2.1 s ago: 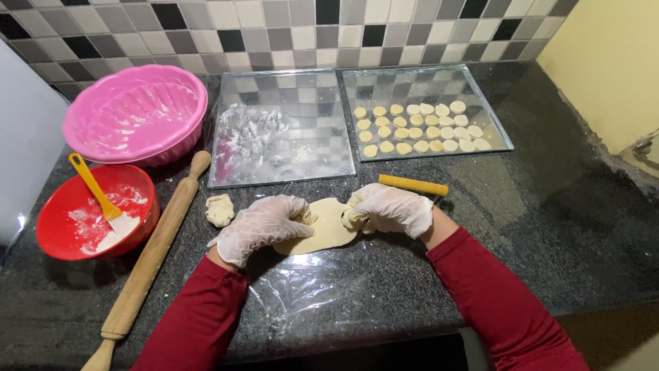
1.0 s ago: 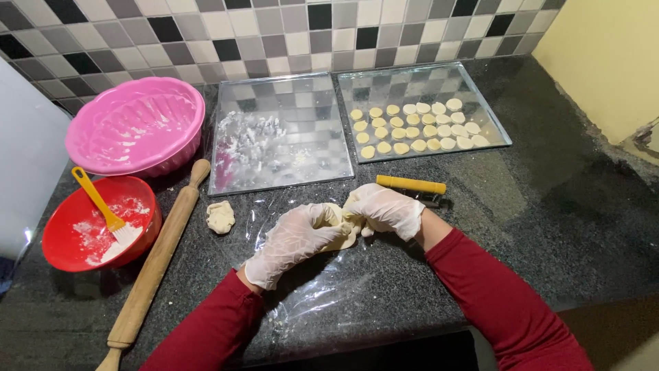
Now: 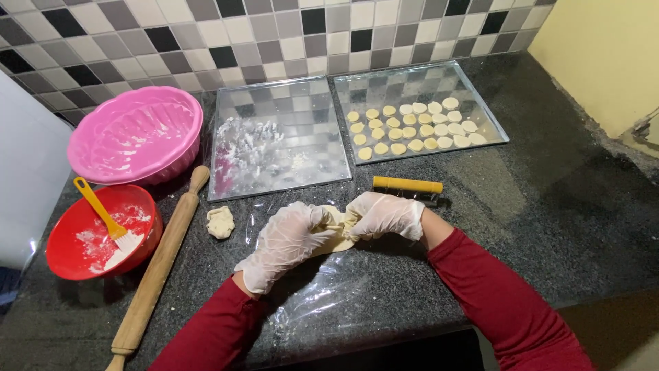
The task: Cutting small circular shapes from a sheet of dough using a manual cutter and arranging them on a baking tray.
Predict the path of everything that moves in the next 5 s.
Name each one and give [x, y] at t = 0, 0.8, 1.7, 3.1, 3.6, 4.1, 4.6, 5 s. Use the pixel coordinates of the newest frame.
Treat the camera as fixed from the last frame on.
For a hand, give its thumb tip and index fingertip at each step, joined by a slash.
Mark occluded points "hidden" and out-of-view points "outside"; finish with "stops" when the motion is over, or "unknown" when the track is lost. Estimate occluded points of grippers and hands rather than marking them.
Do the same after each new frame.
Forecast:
flat dough sheet: [334, 233] [335, 237] [337, 237] [317, 233] stops
yellow-handled dough cutter: [408, 189] [408, 189] [408, 189] [349, 229] [346, 229] [346, 227] [336, 232] [332, 235]
small dough circle: [348, 220] [344, 202] [495, 133] [487, 137] stops
left hand: [339, 233]/[327, 229] [335, 214]/[336, 217] [340, 220]/[345, 212] [313, 228]/[306, 233] stops
right hand: [347, 242]/[349, 240] [337, 212]/[343, 210] [498, 134]/[504, 134] [361, 243]/[345, 230] [361, 241]/[343, 227] [357, 238]/[344, 223] [349, 235]/[351, 229] [348, 237]/[350, 228]

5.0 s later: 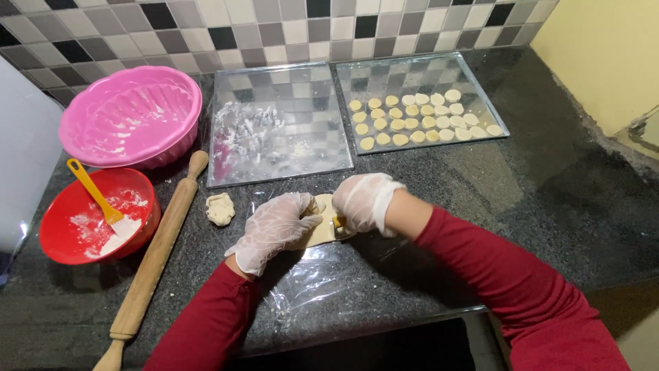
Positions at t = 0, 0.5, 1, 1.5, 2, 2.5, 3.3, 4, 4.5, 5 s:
flat dough sheet: [320, 223] [323, 224] [326, 222] [321, 228] [317, 232] [316, 237] [310, 241] [308, 226] [305, 229] [308, 239]
yellow-handled dough cutter: [341, 224] [351, 207] [417, 185] stops
left hand: [314, 219]/[311, 220] [316, 222]/[311, 220] [319, 212]/[309, 218] [321, 202]/[315, 203] [320, 203]/[313, 206] [321, 202]/[314, 205] [319, 202]/[315, 202] [320, 212]/[312, 203] [319, 205]/[313, 192] [336, 225]/[326, 225]
right hand: [350, 227]/[352, 217] [359, 215]/[359, 212] [360, 187]/[362, 185] [331, 223]/[346, 219] [333, 232]/[340, 228] [330, 240]/[337, 228] [319, 244]/[325, 230] [329, 224]/[321, 205] [329, 225]/[309, 202] [334, 227]/[319, 199]

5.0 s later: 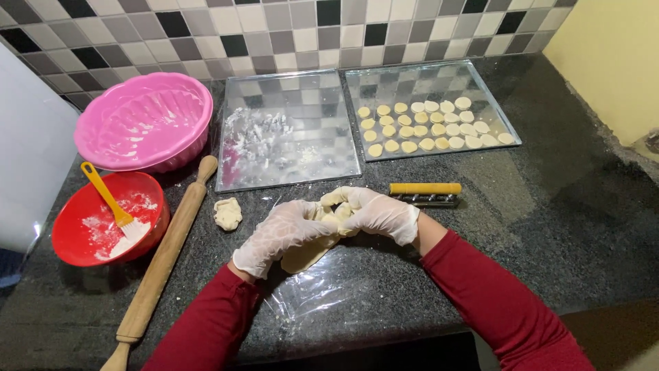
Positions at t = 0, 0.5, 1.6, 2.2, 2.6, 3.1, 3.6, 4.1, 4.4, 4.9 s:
yellow-handled dough cutter: [425, 193] [425, 193] [425, 193] [425, 193] [425, 193] [425, 193] [403, 186] [350, 221] [354, 218] [348, 222]
small dough circle: [342, 214] [343, 217] [330, 210] [494, 99] [493, 125] stops
left hand: [341, 233]/[331, 232] [344, 240]/[336, 238] [328, 235]/[315, 231] [338, 216]/[335, 207] [332, 218]/[329, 209] [318, 208]/[318, 204] [311, 212]/[311, 215] [323, 211]/[326, 208] [335, 220]/[333, 220] [329, 222]/[326, 221]
right hand: [340, 235]/[324, 206] [343, 236]/[324, 215] [333, 219]/[326, 207] [492, 106]/[480, 103] [494, 124]/[498, 120] [450, 126]/[447, 121] [405, 189]/[397, 175] [359, 224]/[356, 215] [361, 223]/[352, 208] [358, 223]/[356, 218]

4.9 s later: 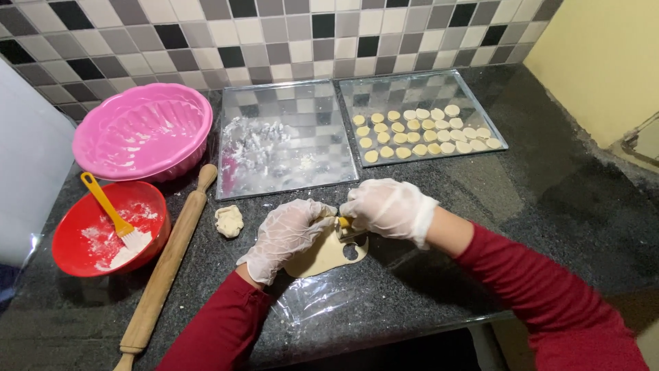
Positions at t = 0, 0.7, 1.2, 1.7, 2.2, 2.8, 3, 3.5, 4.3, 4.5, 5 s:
yellow-handled dough cutter: [348, 226] [347, 235] [346, 227] [371, 187] [361, 197] [385, 192] stops
small dough circle: hidden hidden hidden [342, 232] [342, 232] [338, 223] [337, 219] [334, 212] [332, 214] stops
left hand: [331, 225]/[328, 225] [326, 220]/[326, 218] [339, 243]/[334, 217] [343, 255]/[340, 212] [344, 246]/[341, 222] [343, 212]/[334, 210] [338, 210]/[331, 211] [330, 211]/[325, 210] [343, 233]/[330, 234] [344, 232]/[336, 231] [338, 234]/[331, 235]
right hand: [358, 226]/[355, 221] [338, 228]/[341, 225] [349, 232]/[353, 223] [365, 201]/[355, 187] [355, 191]/[352, 188] [334, 227]/[336, 223] [331, 225]/[334, 225] [331, 230]/[338, 227] [338, 232]/[330, 221] [331, 230]/[331, 222] [333, 229]/[334, 227]

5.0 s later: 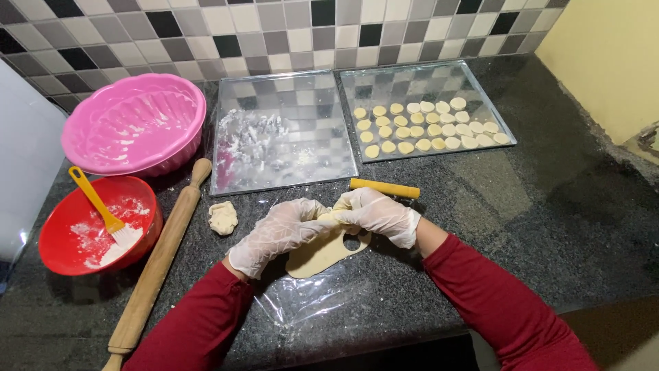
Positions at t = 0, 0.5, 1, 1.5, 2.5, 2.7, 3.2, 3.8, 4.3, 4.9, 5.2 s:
yellow-handled dough cutter: [385, 190] [385, 190] [385, 190] [385, 190] [385, 190] [369, 189] [328, 213] [337, 214] stops
small dough circle: [333, 215] [340, 212] [333, 203] [463, 78] [477, 115] stops
left hand: [336, 233]/[329, 234] [315, 227]/[311, 227] [332, 209]/[328, 219] [318, 199]/[325, 204] [317, 203]/[319, 215] [310, 202]/[306, 215] [305, 190]/[286, 214] [325, 219]/[318, 224] [323, 226]/[315, 225] [325, 208]/[307, 219] [328, 233]/[319, 211]
right hand: [330, 228]/[333, 226] [339, 220]/[338, 223] [325, 215]/[322, 203] [460, 79]/[459, 80] [402, 131]/[400, 131] [374, 203]/[366, 188] [341, 209]/[324, 198] [341, 212]/[341, 208] [333, 218]/[335, 193] [332, 215]/[330, 195] [332, 217]/[325, 196]

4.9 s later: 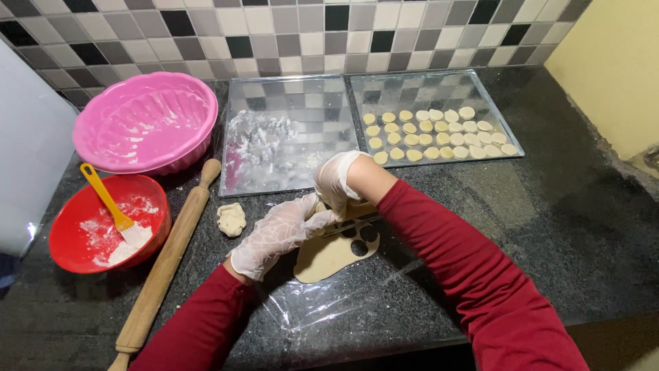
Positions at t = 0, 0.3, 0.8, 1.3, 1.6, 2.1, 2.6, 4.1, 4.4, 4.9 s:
flat dough sheet: [329, 254] [329, 254] [335, 256] [338, 250] [338, 250] [335, 253] [336, 255] [345, 255] [346, 255] [346, 242]
yellow-handled dough cutter: [352, 216] [350, 219] [338, 222] [378, 188] [380, 187] [401, 187] stops
small dough circle: hidden hidden hidden [334, 231] [334, 231] [336, 226] [339, 228] [352, 225] [353, 226] [361, 214]
left hand: [337, 216]/[318, 225] [337, 239]/[328, 217] [330, 251]/[326, 228] [337, 264]/[336, 224] [328, 259]/[334, 222] [347, 237]/[340, 213] [340, 239]/[337, 205] [356, 245]/[347, 245] [354, 240]/[347, 240] [334, 205]/[327, 215]
right hand: [341, 222]/[339, 201] [341, 223]/[333, 202] [342, 219]/[336, 218] [381, 188]/[368, 180] [378, 184]/[371, 173] [342, 234]/[330, 223] [338, 249]/[337, 247] [354, 233]/[345, 228] [354, 235]/[350, 232] [361, 224]/[358, 221]

